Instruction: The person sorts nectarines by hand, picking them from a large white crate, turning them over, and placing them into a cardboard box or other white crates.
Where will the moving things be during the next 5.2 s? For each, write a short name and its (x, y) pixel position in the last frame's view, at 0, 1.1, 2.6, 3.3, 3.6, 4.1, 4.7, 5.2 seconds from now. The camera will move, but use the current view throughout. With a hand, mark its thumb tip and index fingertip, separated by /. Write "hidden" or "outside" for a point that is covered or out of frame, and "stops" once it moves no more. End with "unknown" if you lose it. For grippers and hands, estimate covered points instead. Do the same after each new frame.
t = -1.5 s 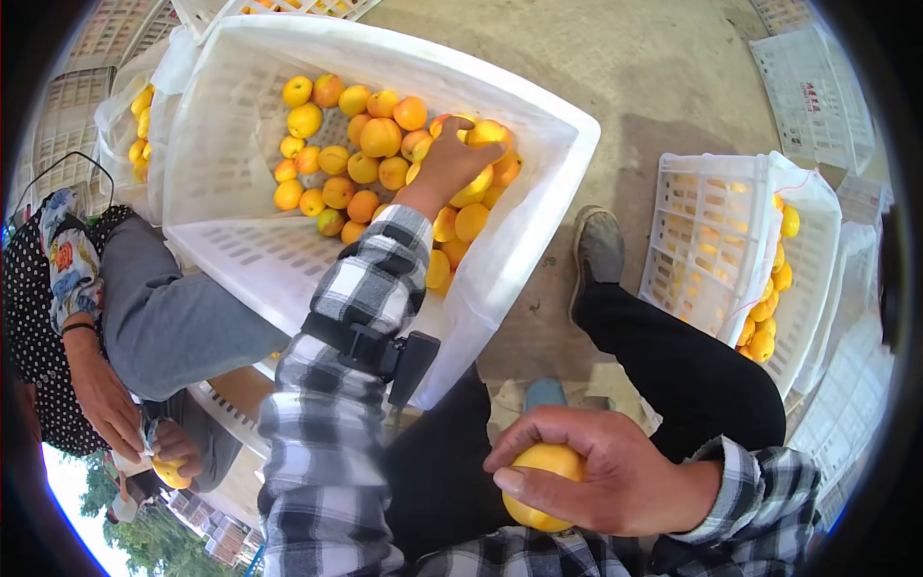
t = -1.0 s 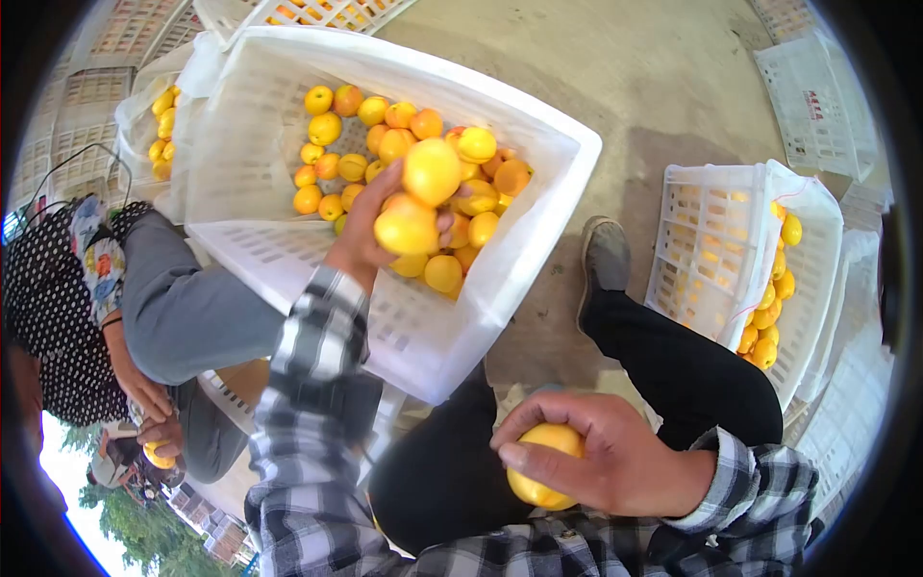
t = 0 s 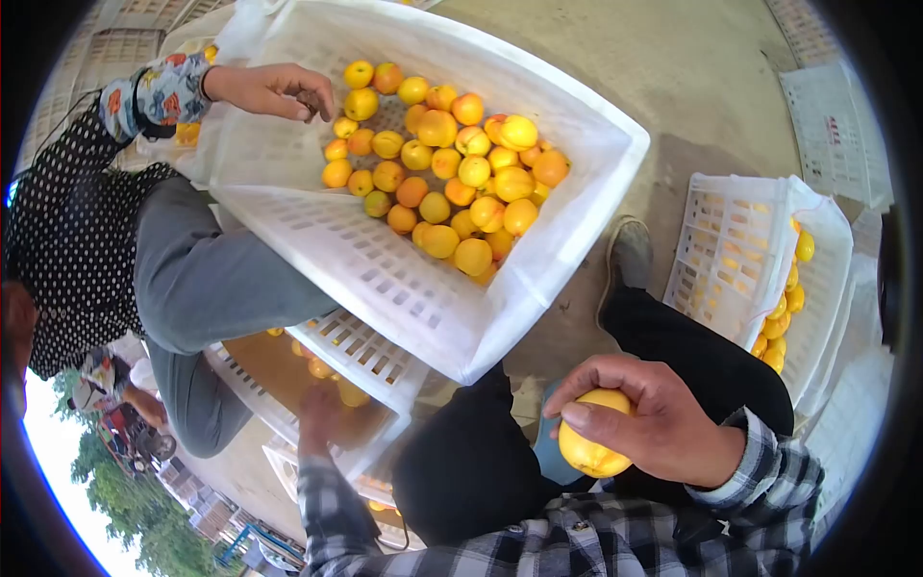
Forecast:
yellow nectarine: (598, 433) (616, 438) (578, 433) (504, 497) (523, 489) (588, 475) (681, 386) (705, 340)
golden nectarine: hidden (500, 139) (372, 265) (365, 482) (373, 556) hidden hidden hidden
large yellow nectarine: hidden hidden (383, 335) (436, 483) (445, 452) (552, 416) (693, 257) (712, 227)
left hand: (316, 387)/(319, 381) (500, 128)/(509, 129) (324, 263)/(404, 264) (416, 527)/(319, 434) (406, 523)/outside (339, 399)/(321, 393) (463, 189)/(448, 165) (496, 147)/(480, 134)
right hand: (564, 419)/(557, 417) (583, 440)/(571, 424) (539, 420)/(543, 409) (427, 519)/(414, 425) (451, 505)/(434, 413) (585, 463)/(531, 375) (740, 300)/(646, 243) (768, 253)/(667, 239)

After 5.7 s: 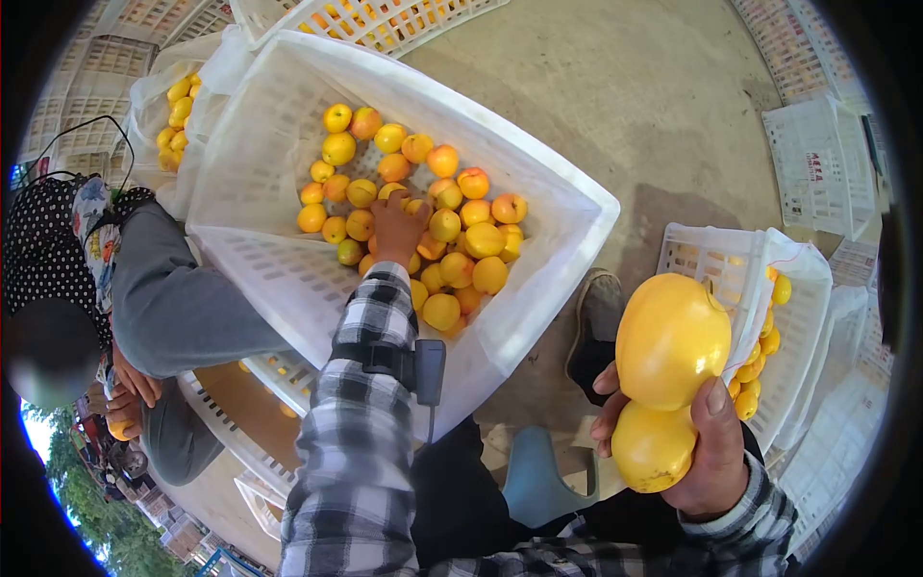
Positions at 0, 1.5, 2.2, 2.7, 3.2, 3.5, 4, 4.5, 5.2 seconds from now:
yellow nectarine: (653, 446) (603, 439) (688, 526) (728, 397) hidden hidden hidden hidden hidden
large yellow nectarine: (672, 340) (610, 348) (759, 472) (750, 371) (669, 393) (663, 389) hidden hidden hidden
pale yellow nectarine: (395, 198) (434, 171) (532, 568) (634, 516) (611, 505) (671, 509) (707, 434) hidden hidden
left hand: (422, 204)/(403, 196) (446, 218)/(414, 122) outside/(520, 542) (619, 549)/(645, 484) (602, 539)/(619, 469) (666, 552)/(677, 462) (729, 492)/(724, 455) (265, 300)/(279, 275) (384, 193)/(369, 176)
right hand: (727, 372)/(626, 345) (615, 386)/(582, 329) (798, 463)/(714, 473) (741, 379)/(751, 353) (668, 405)/(673, 370) (682, 397)/(686, 371) (722, 424)/(701, 404) (723, 388)/(718, 370) (454, 198)/(457, 176)

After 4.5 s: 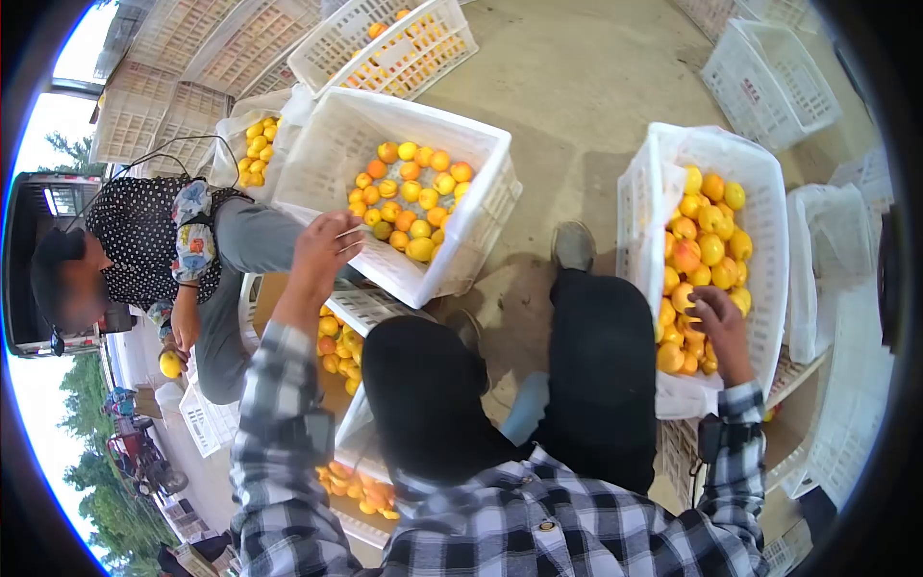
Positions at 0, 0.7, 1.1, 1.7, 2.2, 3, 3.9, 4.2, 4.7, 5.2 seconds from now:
orange-blushed nectarine: hidden hidden hidden hidden hidden (428, 197) (445, 213) (449, 210) (444, 195) (449, 192)
large golden nectarine: hidden hidden hidden hidden hidden hidden hidden (393, 196) (424, 189) (427, 177)
left hand: (341, 218)/(350, 212) (426, 206)/(414, 195) (433, 206)/(424, 192) (458, 204)/(465, 196) (454, 207)/(462, 198) (423, 196)/(437, 194) (387, 226)/(391, 208) (393, 195)/(396, 189) (418, 164)/(438, 186) (417, 214)/(418, 218)
right hand: (696, 305)/(692, 295) (456, 177)/(457, 164) (445, 225)/(467, 219) (440, 219)/(456, 212) (441, 220)/(458, 214) (438, 210)/(427, 164) (443, 218)/(437, 193) (444, 217)/(439, 195) (427, 205)/(430, 166) (427, 196)/(429, 163)

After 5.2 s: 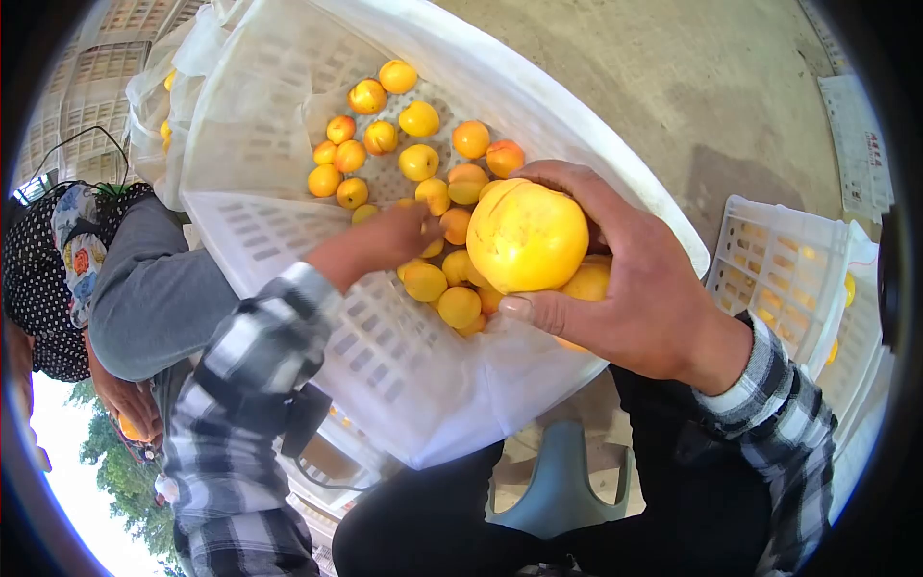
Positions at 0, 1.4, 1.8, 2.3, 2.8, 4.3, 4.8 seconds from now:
orange-blushed nectarine: (587, 299) (739, 324) (784, 387) (774, 367) (783, 381) stops
large golden nectarine: (526, 237) (727, 203) (806, 349) hidden hidden hidden hidden
orange-yellow nectarine: hidden hidden (447, 210) (705, 405) (780, 409) (800, 371) (801, 372)
greenish-yellow nectarine: hidden hidden (420, 255) (648, 487) (753, 449) (777, 416) (779, 418)
left hand: (448, 226)/(443, 219) (513, 260)/(518, 232) (450, 229)/(447, 187) (702, 446)/(695, 394) (786, 411)/(780, 403) (805, 370)/(801, 362) (807, 371)/(801, 363)
right hand: (529, 305)/(530, 185) (818, 294)/(675, 168) (798, 358)/(803, 333) (765, 385)/(775, 359) (783, 358)/(787, 350) (727, 380)/(738, 365) (709, 399)/(713, 374)

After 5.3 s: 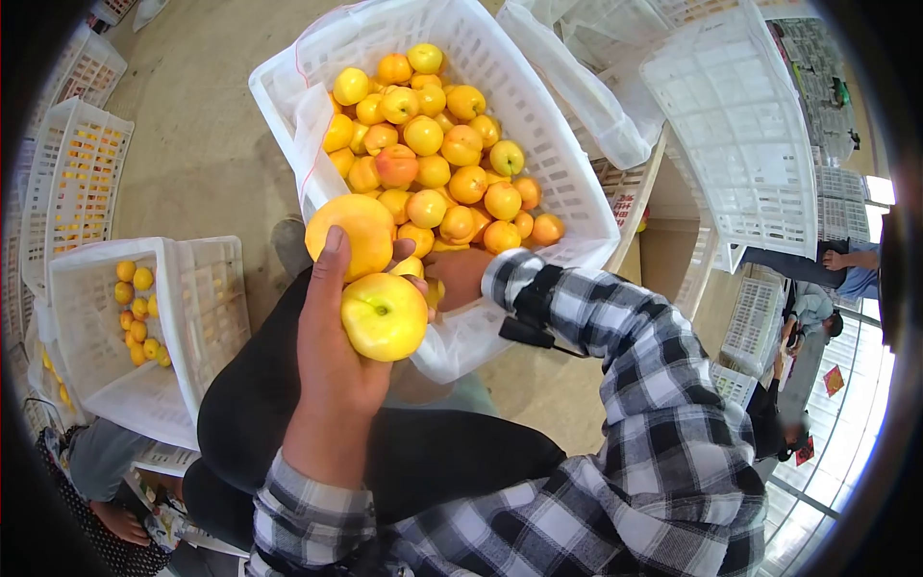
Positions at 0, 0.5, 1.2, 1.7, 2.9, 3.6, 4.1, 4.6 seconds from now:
orange-yellow nectarine: (350, 237) (346, 230) (304, 221) (305, 229) (332, 230) (357, 221) stops
greenish-yellow nectarine: (384, 316) (381, 311) (346, 293) (349, 299) (370, 301) (397, 295) stops
left hand: (322, 234)/(371, 225) (318, 229)/(369, 218) (270, 221)/(327, 206) (274, 234)/(325, 218) (302, 234)/(356, 228) (328, 225)/(382, 219) stops
right hand: (440, 307)/(432, 276) (446, 301)/(439, 282) (454, 246)/(452, 220) (430, 219)/(432, 179) (397, 63)/(408, 34) (378, 106)/(378, 101) (362, 80)/(371, 65) (388, 87)/(394, 59)

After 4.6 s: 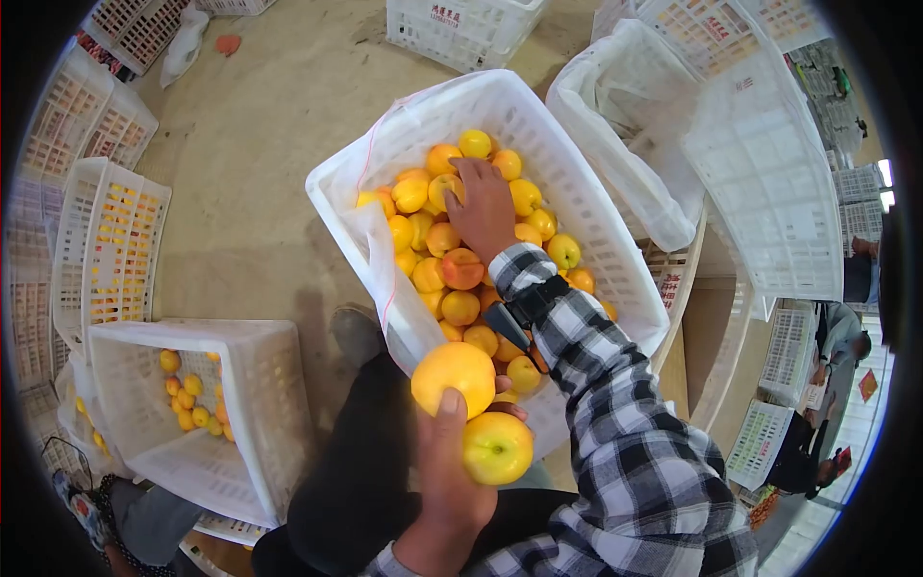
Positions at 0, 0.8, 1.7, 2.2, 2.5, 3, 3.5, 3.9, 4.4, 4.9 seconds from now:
orange-yellow nectarine: (453, 381) (438, 365) hidden hidden hidden hidden hidden hidden hidden hidden
greenish-yellow nectarine: (496, 447) (482, 428) (442, 378) (438, 261) hidden hidden hidden hidden hidden hidden
small yellow nectarine: hidden hidden hidden hidden (184, 387) (200, 383) (181, 384) (166, 385) (169, 390) (182, 448)
yellow-red nectarine: hidden hidden hidden (164, 367) (164, 367) (164, 367) (164, 367) (164, 367) (173, 378) (143, 445)
left hand: (436, 391)/(473, 371) (428, 373)/(442, 354) (367, 392)/(418, 351) (149, 454)/(158, 439) (183, 401)/(175, 394) (210, 383)/(198, 376) (181, 374)/(160, 363) (174, 379)/(164, 375) (186, 372)/(173, 372) (159, 431)/(155, 410)
right hand: (449, 193)/(453, 163) (410, 214)/(390, 232) (484, 283)/(447, 279) (483, 268)/(458, 273) (340, 304)/(335, 295) (259, 301)/(262, 292) (283, 301)/(287, 293) (286, 304)/(291, 297) (295, 311)/(300, 300) (291, 304)/(288, 289)

